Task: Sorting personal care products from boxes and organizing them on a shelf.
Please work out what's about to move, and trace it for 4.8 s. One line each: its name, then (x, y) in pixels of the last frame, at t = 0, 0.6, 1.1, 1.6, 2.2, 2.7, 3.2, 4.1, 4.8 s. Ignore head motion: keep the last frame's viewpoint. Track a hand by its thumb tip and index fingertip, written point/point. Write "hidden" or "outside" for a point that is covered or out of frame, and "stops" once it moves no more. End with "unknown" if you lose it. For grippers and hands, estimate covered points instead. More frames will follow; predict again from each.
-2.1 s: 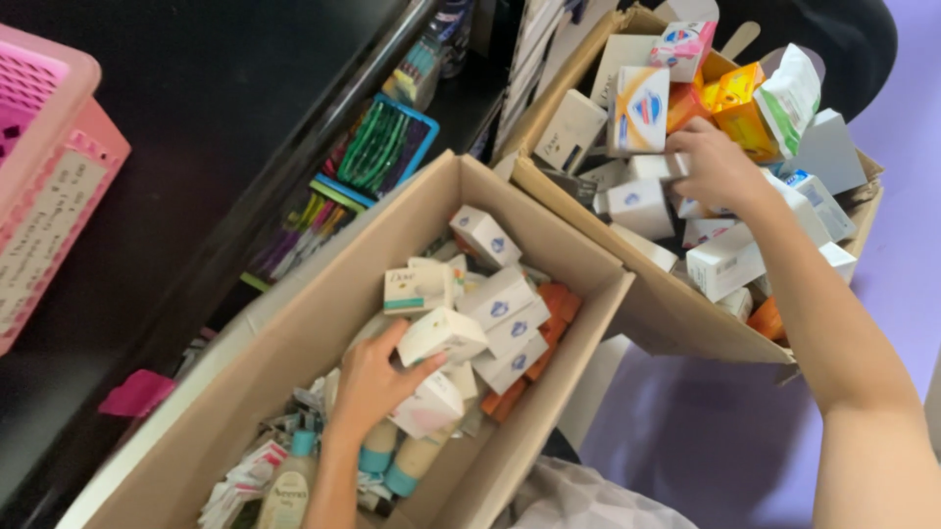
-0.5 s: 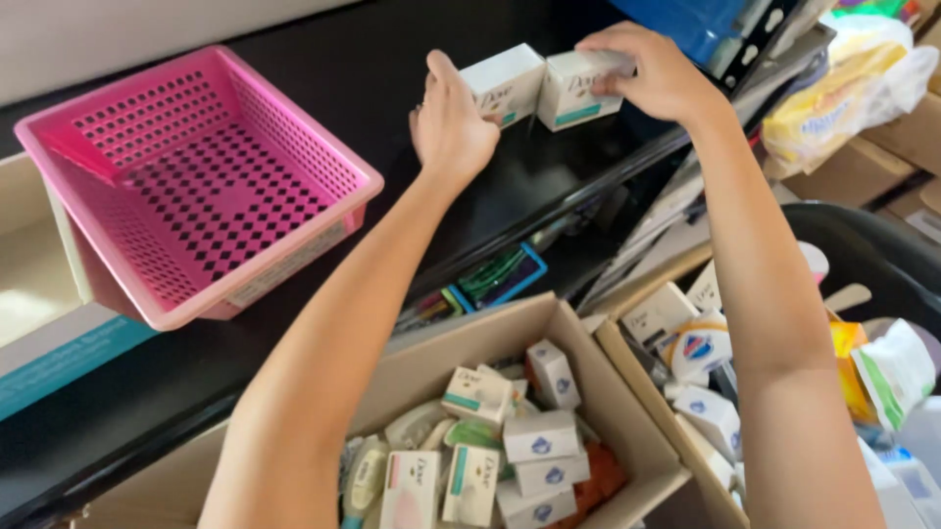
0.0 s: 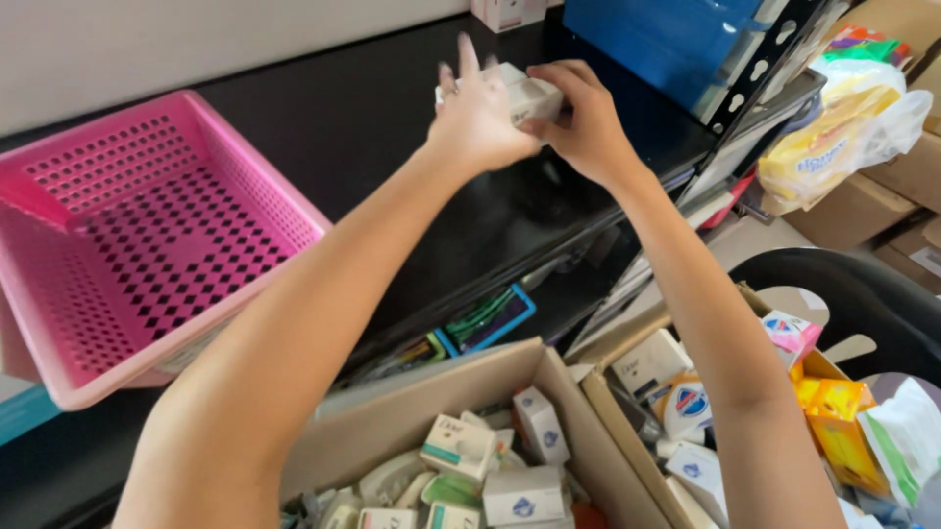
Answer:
white and teal Dove soap box: (493, 85) (472, 38) outside outside outside outside hidden hidden hidden
white and teal Dove soap box: (532, 100) (508, 60) (488, 14) (485, 5) (476, 12) (485, 11) hidden hidden hidden
white and navy Dove soap box: (651, 363) (651, 363) (651, 363) (651, 363) (651, 363) (651, 363) (651, 363) (658, 325) (560, 460)
left hand: (514, 147)/(490, 58) (496, 78)/(489, 42) (464, 8)/outside (471, 23)/outside (462, 17)/outside (463, 2)/outside unknown
right hand: (526, 126)/(527, 70) (535, 70)/(533, 24) (543, 96)/(539, 86) (540, 95)/(538, 83) (536, 100)/(534, 89) (537, 104)/(535, 94) (661, 154)/(651, 128) (654, 335)/(696, 319) (588, 475)/(606, 410)

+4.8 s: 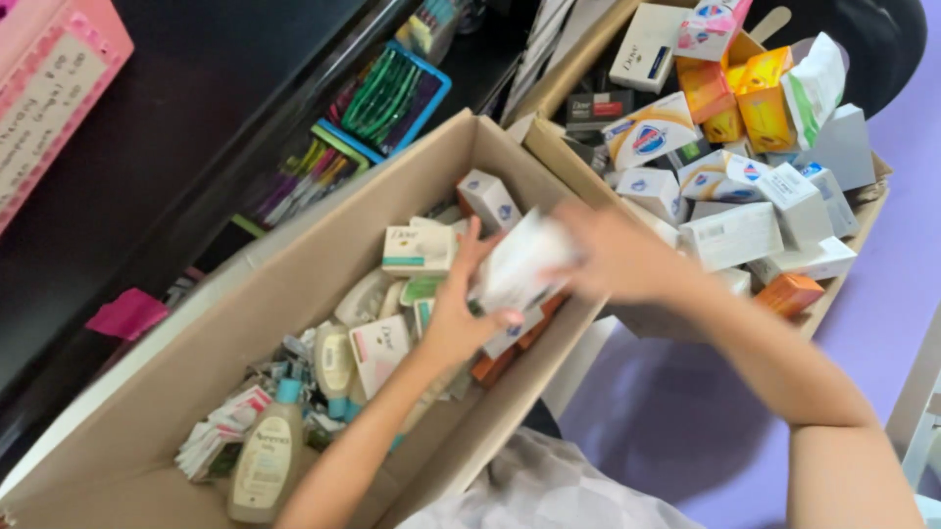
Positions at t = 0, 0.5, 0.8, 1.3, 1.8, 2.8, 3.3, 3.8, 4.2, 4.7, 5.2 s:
white and navy Dove soap box: (522, 264) (488, 345) (482, 345) (473, 352) (476, 358) (437, 348) (428, 348) (410, 347) (411, 346) (410, 344) (402, 347)
white and navy Dove soap box: (650, 47) (656, 68) (647, 76) (566, 198) (520, 293) (502, 285) (500, 286) (474, 274) (464, 263) (467, 258) (457, 264)
white soap box with barcode: (731, 237) (731, 237) (731, 237) (731, 237) (731, 237) (765, 247) (576, 315) (527, 320) stops
white soap box with yellow swoosh: (795, 206) (795, 206) (795, 206) (795, 206) (795, 206) (806, 195) (595, 237) (578, 232) stops
white Safeguard soap box: (841, 147) (841, 147) (841, 147) (841, 147) (841, 147) (841, 147) (841, 147) (841, 147) (868, 166) (863, 224) (492, 277)
left hand: (518, 307)/(478, 230) (497, 374)/(480, 315) (493, 374)/(477, 318) (489, 374)/(476, 333) (484, 383)/(473, 335) (452, 366)/(440, 326) (446, 369)/(439, 326) (429, 366)/(422, 323) (428, 363)/(422, 321) (429, 361)/(421, 321) (423, 360)/(410, 321)
right hand: (551, 269)/(558, 204) (642, 61)/(682, 23) (631, 95)/(673, 11) (551, 243)/(591, 181) (609, 255)/(603, 209) (761, 298)/(732, 219) (568, 323)/(519, 288) (781, 182)/(812, 153) (840, 187)/(893, 158) (850, 240)/(927, 201) (527, 295)/(537, 237)

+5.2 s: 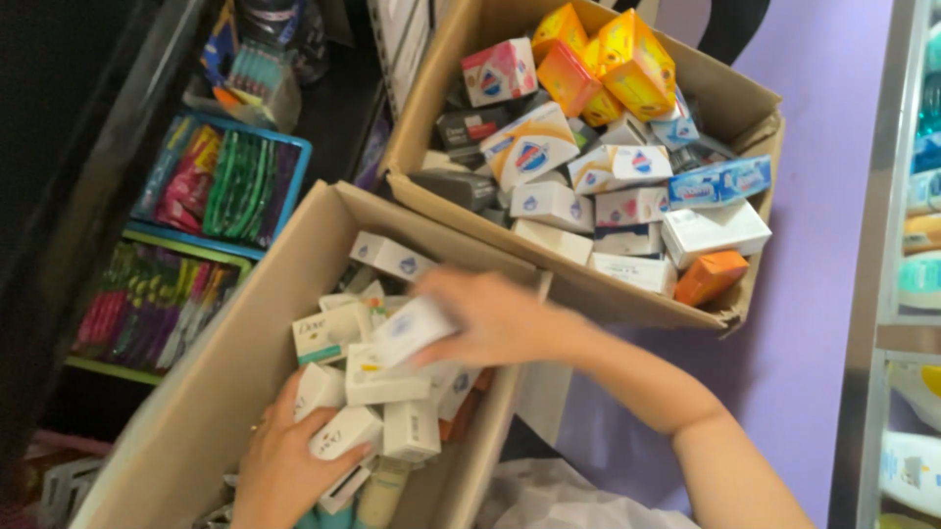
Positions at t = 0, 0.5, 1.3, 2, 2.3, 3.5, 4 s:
white and navy Dove soap box: (347, 435) (332, 444) (328, 448) (319, 439) (317, 438) hidden (321, 416)
white and navy Dove soap box: (319, 391) (297, 396) (291, 400) (288, 390) (285, 385) hidden hidden
white Safeguard soap box: (412, 332) (426, 433) stops
small orange soap box: (568, 78) (568, 78) (576, 80) (387, 410) (397, 369) stops
yellow soap box: (635, 65) (635, 65) (620, 66) (412, 312) (393, 296) stops
white Safeguard box with tan stripe: (529, 148) (529, 148) (529, 148) (529, 148) (529, 148) (529, 148) (549, 154)
white Safeguard soap box: (551, 206) (551, 206) (551, 206) (551, 206) (560, 205) (589, 203) (597, 188)
left hand: (364, 452)/(339, 414) (342, 450)/(311, 412) (340, 449)/(307, 415) (333, 443)/(302, 409) (325, 439)/(293, 411) unknown
right hand: (429, 367)/(424, 296) (482, 277)/(464, 224) (580, 114)/(602, 77) (424, 437)/(386, 397) (516, 212)/(504, 192) (609, 211)/(589, 168) (625, 192)/(617, 159)

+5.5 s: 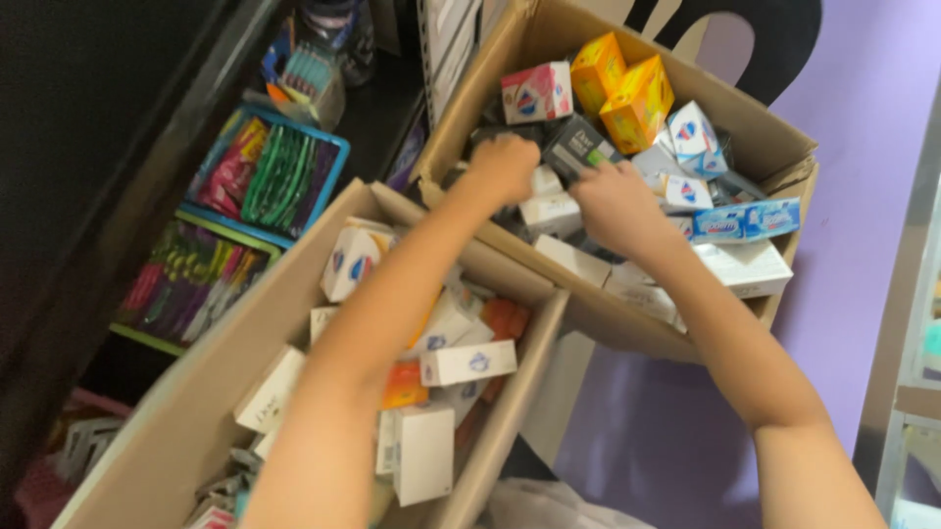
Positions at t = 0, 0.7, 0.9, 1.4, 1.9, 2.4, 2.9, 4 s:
white and navy Dove soap box: (541, 182) (528, 132) (449, 134) (282, 185) (8, 20) outside outside outside
white and navy Dove soap box: (551, 215) (567, 180) (587, 167) (371, 244) outside outside outside outside
left hand: (522, 186)/(523, 171) (501, 157)/(498, 136) (438, 109)/(436, 115) (359, 267)/(262, 122) outside (110, 26)/outside outside outside
right hand: (576, 210)/(569, 203) (585, 196)/(585, 157) (598, 162)/(606, 113) (400, 228)/(385, 140) outside (134, 22)/outside outside outside

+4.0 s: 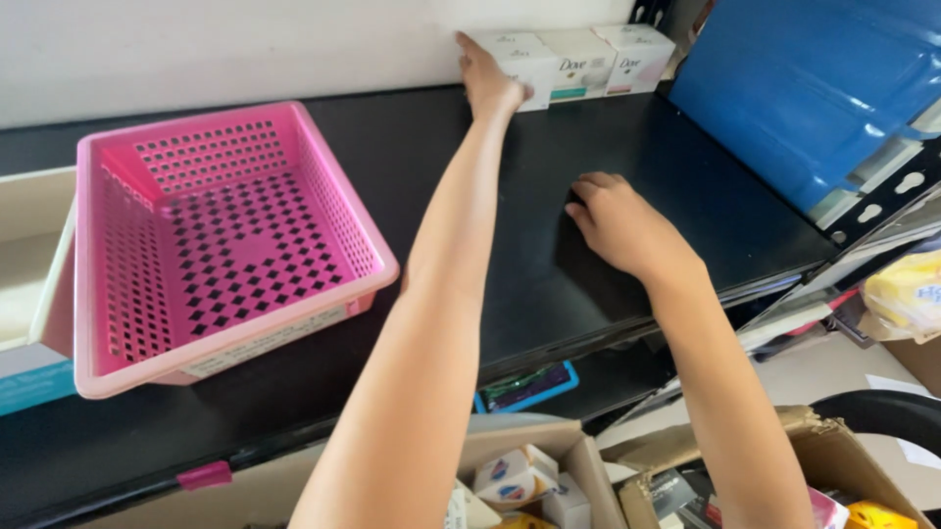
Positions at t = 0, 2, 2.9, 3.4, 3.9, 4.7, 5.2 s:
white and navy Dove soap box: outside outside outside outside outside (313, 523) (305, 512)
white and navy Dove soap box: (402, 517) (402, 517) (402, 517) (402, 517) (388, 495) outside outside
left hand: (523, 90)/(459, 32) outside/(756, 499) outside outside/(404, 521) outside/(342, 507) outside/(347, 496) (292, 481)/(366, 487)
right hand: (572, 208)/(574, 191) (686, 365)/(695, 341) outside outside (408, 522)/(391, 467) outside/(348, 517) outside/(340, 496)

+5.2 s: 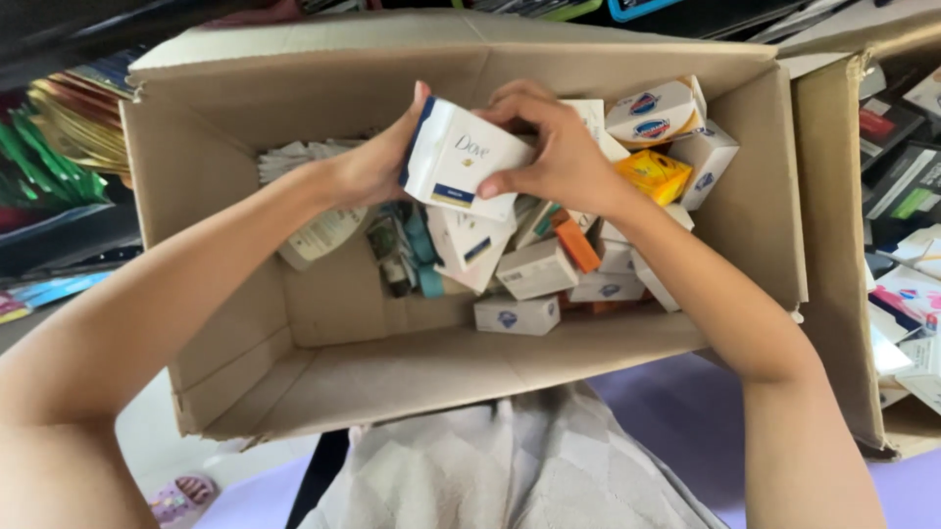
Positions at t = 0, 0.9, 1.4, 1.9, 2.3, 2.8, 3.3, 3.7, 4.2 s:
white and navy Dove soap box: (418, 147) (334, 210) (358, 210) hidden hidden hidden hidden hidden hidden
white and navy Dove soap box: (468, 159) (380, 214) (415, 224) (452, 252) stops
white soap box with yellow swoosh: (587, 118) (587, 118) (587, 118) (587, 118) (537, 157) stops
yellow soap box: (653, 176) (653, 176) (653, 176) (653, 176) (634, 192) (593, 214) (611, 218) stops
white and pink Dove soap box: (475, 242) (464, 268) (541, 178) (505, 192) (495, 205) (452, 211) (456, 197) (446, 189) (404, 187)
white Safeguard soap box: (657, 232) (657, 232) (657, 232) (657, 232) (657, 232) (657, 232) (663, 209) (555, 195) (489, 171)
left hand: (420, 92)/(483, 132) (372, 218)/(400, 193) (452, 234)/(481, 120) (480, 218)/(502, 166) (465, 214)/(495, 176) (431, 224)/(462, 172) (444, 203)/(466, 166) (434, 199)/(458, 155) (404, 203)/(421, 148)
right hand: (481, 192)/(477, 120) (498, 281)/(452, 235) (577, 145)/(558, 183) (626, 185)/(659, 136) (577, 228)/(555, 185) (520, 310)/(496, 255) (662, 231)/(662, 212) (549, 197)/(552, 206) (478, 206)/(486, 155)

